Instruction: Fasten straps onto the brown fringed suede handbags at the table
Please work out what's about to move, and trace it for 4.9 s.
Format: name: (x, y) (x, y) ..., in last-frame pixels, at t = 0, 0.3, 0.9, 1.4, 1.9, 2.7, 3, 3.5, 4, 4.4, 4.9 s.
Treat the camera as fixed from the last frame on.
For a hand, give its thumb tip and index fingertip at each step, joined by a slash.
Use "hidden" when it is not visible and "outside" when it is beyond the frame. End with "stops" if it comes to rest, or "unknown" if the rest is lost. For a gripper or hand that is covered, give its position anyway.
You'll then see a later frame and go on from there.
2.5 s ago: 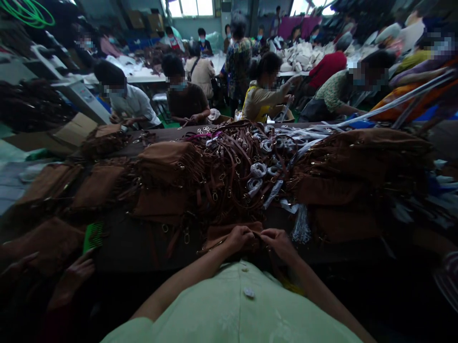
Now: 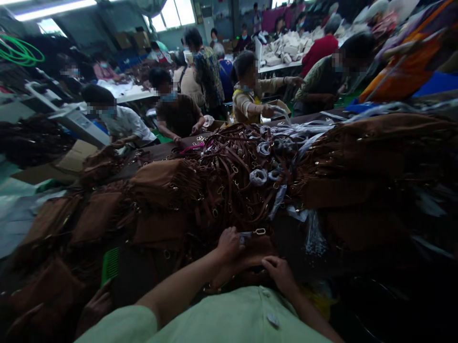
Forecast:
coiled grey strap with metal clasp: (243, 237) (233, 243) (230, 248) (226, 251) (230, 249) stops
left hand: (244, 247)/(238, 239) (249, 244)/(246, 236) (253, 253)/(255, 246) (255, 260)/(258, 254) (256, 255)/(257, 255) (256, 247)/(256, 247) (258, 246)/(257, 247) (261, 252)/(261, 252) (260, 256)/(259, 252) (261, 257)/(257, 252) (262, 261)/(255, 252)
right hand: (262, 260)/(260, 264) (261, 259)/(260, 263) (257, 253)/(256, 257) (256, 253)/(256, 258) (256, 258)/(257, 262) (263, 245)/(264, 243) (267, 240)/(268, 239) (264, 247)/(264, 246) (260, 254)/(260, 255) (260, 256)/(260, 257) (262, 259)/(260, 261)

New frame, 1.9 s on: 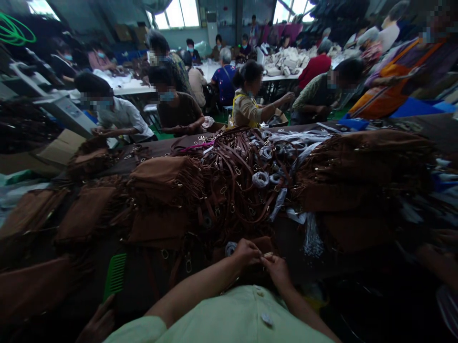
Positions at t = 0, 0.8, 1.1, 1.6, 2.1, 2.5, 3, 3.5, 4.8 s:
brown fringed suede handbag: (243, 257) (244, 260) (244, 260) (245, 261) (243, 260) (244, 260) (244, 260) (244, 260) (243, 267)
coiled grey strap with metal clasp: (233, 250) (234, 249) (234, 250) (235, 250) (234, 250) (234, 251) (235, 251) (235, 251) (256, 256)
left hand: (261, 255)/(261, 255) (261, 247)/(261, 247) (263, 246)/(262, 247) (267, 251)/(266, 252) (265, 255)/(263, 252) (266, 257)/(261, 252) (267, 261)/(260, 253) (264, 263)/(259, 255) (254, 263)/(254, 254)
right hand: (261, 258)/(261, 262) (269, 245)/(268, 244) (273, 239)/(273, 239) (270, 247)/(268, 247) (266, 254)/(264, 255) (265, 256)/(264, 257) (268, 259)/(265, 261) (268, 260)/(264, 263) (261, 260)/(261, 251)

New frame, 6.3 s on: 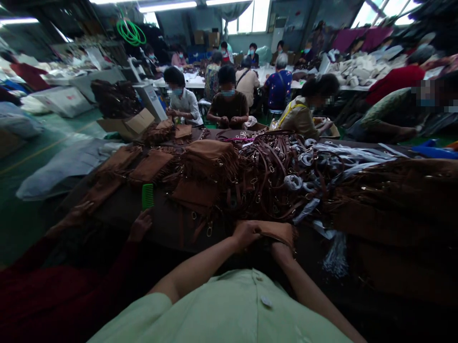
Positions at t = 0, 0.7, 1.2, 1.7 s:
left hand: (262, 236)/(263, 233) (265, 242)/(264, 236) (245, 248)/(248, 245) (238, 238)/(243, 239)

